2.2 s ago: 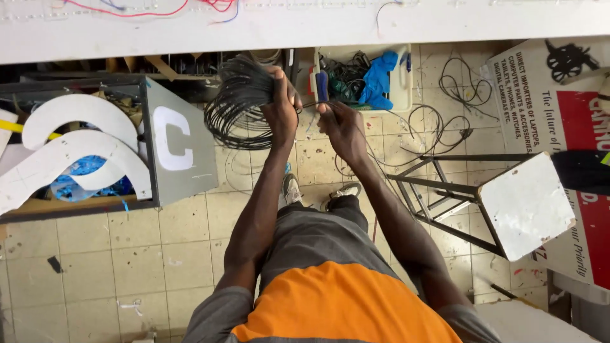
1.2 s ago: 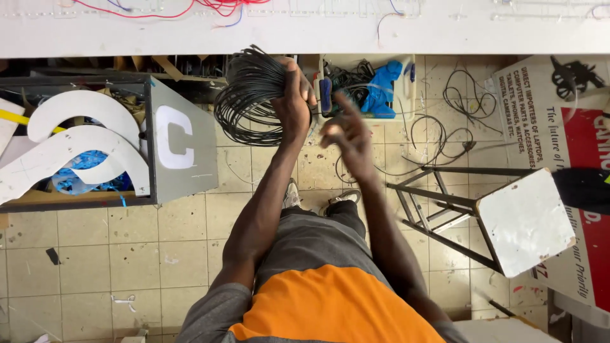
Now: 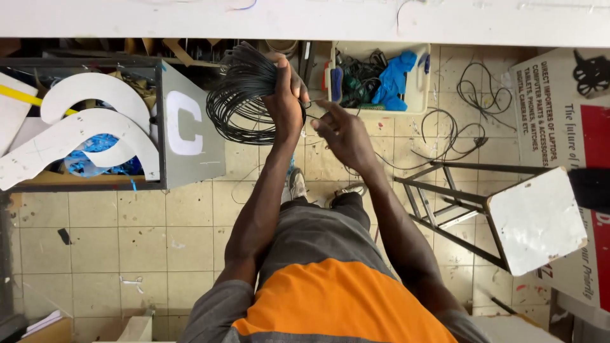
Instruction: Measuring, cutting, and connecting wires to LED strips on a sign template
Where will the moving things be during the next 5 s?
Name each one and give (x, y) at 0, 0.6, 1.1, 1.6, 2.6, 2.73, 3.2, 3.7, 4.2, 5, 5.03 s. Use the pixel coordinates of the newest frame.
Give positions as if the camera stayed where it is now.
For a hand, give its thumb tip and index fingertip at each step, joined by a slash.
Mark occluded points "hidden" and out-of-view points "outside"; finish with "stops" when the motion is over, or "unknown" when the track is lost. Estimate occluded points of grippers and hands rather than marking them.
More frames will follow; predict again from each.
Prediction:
coil of thin black wire: (250, 95) (209, 104) (240, 95) (237, 97) (244, 93) (240, 91) (203, 98) (229, 91) (187, 103) (218, 97) (219, 98)
left hand: (283, 61)/(291, 85) (233, 67)/(238, 75) (265, 60)/(268, 64) (259, 66)/(258, 68) (245, 64)/(247, 69) (233, 62)/(237, 65) (208, 65)/(210, 73) (235, 62)/(236, 66) (187, 71)/(187, 75) (206, 71)/(211, 72) (204, 71)/(212, 72)
right hand: (312, 124)/(317, 102) (588, 66)/(572, 69) (317, 127)/(317, 121) (396, 122)/(380, 115) (292, 133)/(293, 117) (291, 134)/(290, 113) (498, 119)/(481, 108) (319, 134)/(310, 118) (479, 120)/(479, 113) (288, 121)/(298, 84) (288, 123)/(299, 82)

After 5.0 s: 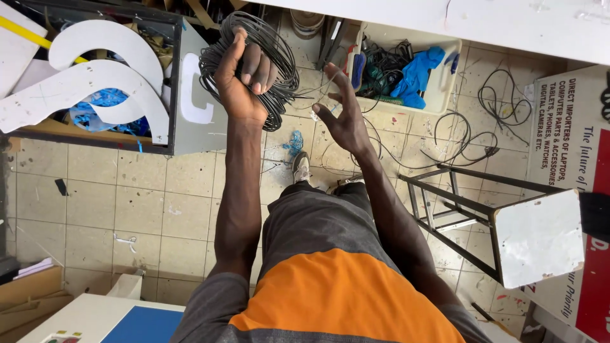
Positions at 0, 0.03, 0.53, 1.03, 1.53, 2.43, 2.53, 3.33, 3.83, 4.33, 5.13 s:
coil of thin black wire: (248, 69) (248, 70) (211, 88) (171, 81) (374, 103) (540, 102) (550, 87) outside outside outside outside
left hand: (239, 37)/(245, 40) (237, 37)/(245, 39) (246, 58)/(256, 64) (185, 39)/(197, 47) (416, 127)/(406, 133) (580, 108)/(598, 88) (583, 82)/outside outside outside outside outside
right hand: (313, 104)/(329, 65) (314, 106)/(332, 63) (438, 83)/(433, 86) outside (429, 151)/(450, 112) (554, 91)/(579, 77) (566, 84)/(600, 58) outside outside outside outside

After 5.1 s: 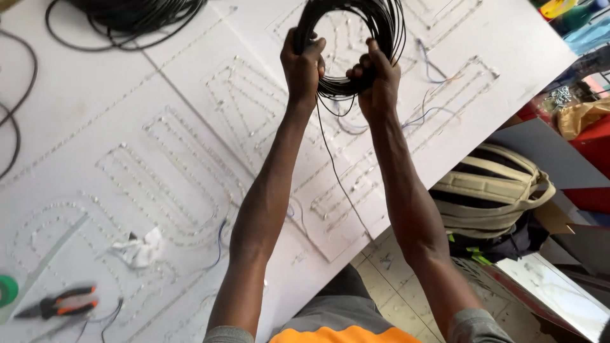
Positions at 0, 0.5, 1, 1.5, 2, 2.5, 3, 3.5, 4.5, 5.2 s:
coil of thin black wire: (349, 43) (277, 75) outside outside outside outside hidden hidden hidden hidden
left hand: (323, 39)/(314, 40) (255, 83)/(252, 91) (364, 197)/(373, 195) (347, 154)/(346, 140) (371, 145)/(368, 133) (362, 309)/(372, 292) outside/(368, 316) outside outside outside
right hand: (372, 42)/(367, 42) (298, 68)/(297, 79) outside outside (371, 217)/(369, 222) (377, 257)/(361, 253) (390, 297)/(399, 315) outside outside outside

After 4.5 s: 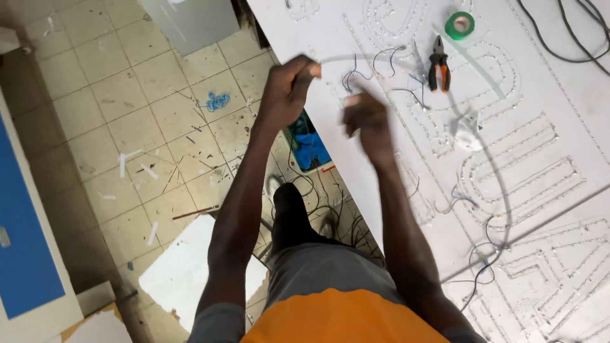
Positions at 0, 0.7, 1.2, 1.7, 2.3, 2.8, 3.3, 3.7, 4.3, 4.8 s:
orange and black pliers: (438, 65) (438, 65) (438, 65) (438, 65) (429, 53) (372, 9) outside outside outside outside
left hand: (316, 65)/(320, 79) outside outside outside outside outside outside outside outside outside
right hand: (350, 121)/(340, 109) outside (310, 24)/(296, 26) unknown

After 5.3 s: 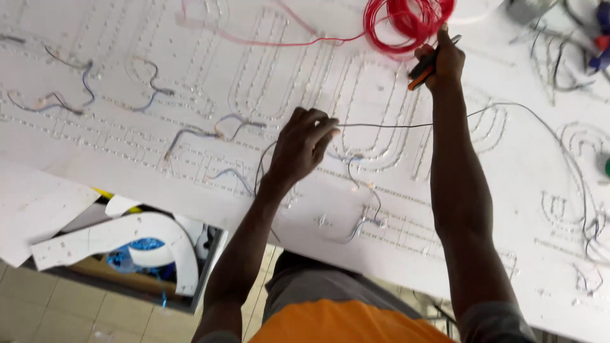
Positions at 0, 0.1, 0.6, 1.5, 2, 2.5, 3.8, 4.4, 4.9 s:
orange and black pliers: (429, 65) (424, 83) (381, 207) (255, 220) (162, 211) (69, 294) outside outside outside
coil of red wire: (408, 17) (397, 33) (397, 33) (397, 33) (397, 33) (397, 33) (397, 33) (397, 33) hidden
left hand: (333, 132)/(335, 126) (321, 137)/(324, 135) (326, 172)/(317, 172) (35, 141)/(54, 137) (2, 142)/(18, 138) (14, 178)/(28, 172) outside outside (10, 40)/(5, 42)
right hand: (441, 28)/(436, 43) (435, 48)/(436, 63) (357, 188)/(368, 196) (270, 204)/(291, 209) (245, 153)/(241, 150) (155, 240)/(151, 210) outside outside (29, 88)/(28, 69)

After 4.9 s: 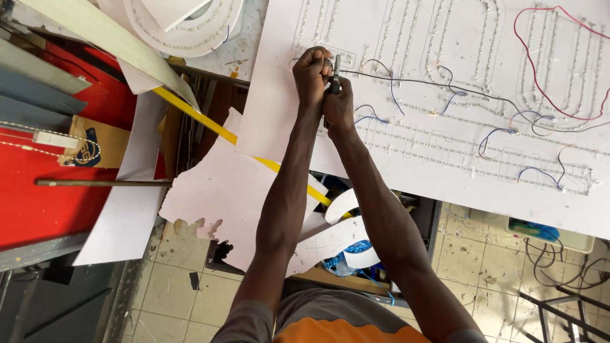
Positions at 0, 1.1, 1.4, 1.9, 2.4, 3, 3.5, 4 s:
orange and black pliers: (334, 84) (320, 133) stops
left hand: (323, 59)/(329, 61) (295, 42)/(304, 42) (296, 66)/(302, 66) (306, 80)/(312, 78) (321, 94)/(326, 91) (317, 98)/(321, 97) (317, 95)/(321, 97) (316, 75)/(317, 79)
right hand: (333, 104)/(329, 86) (331, 77)/(323, 76) (332, 83)/(324, 75) (329, 73)/(322, 73) (338, 68)/(332, 62) (334, 95)/(326, 93) (331, 93)/(325, 95) (319, 88)/(318, 84)

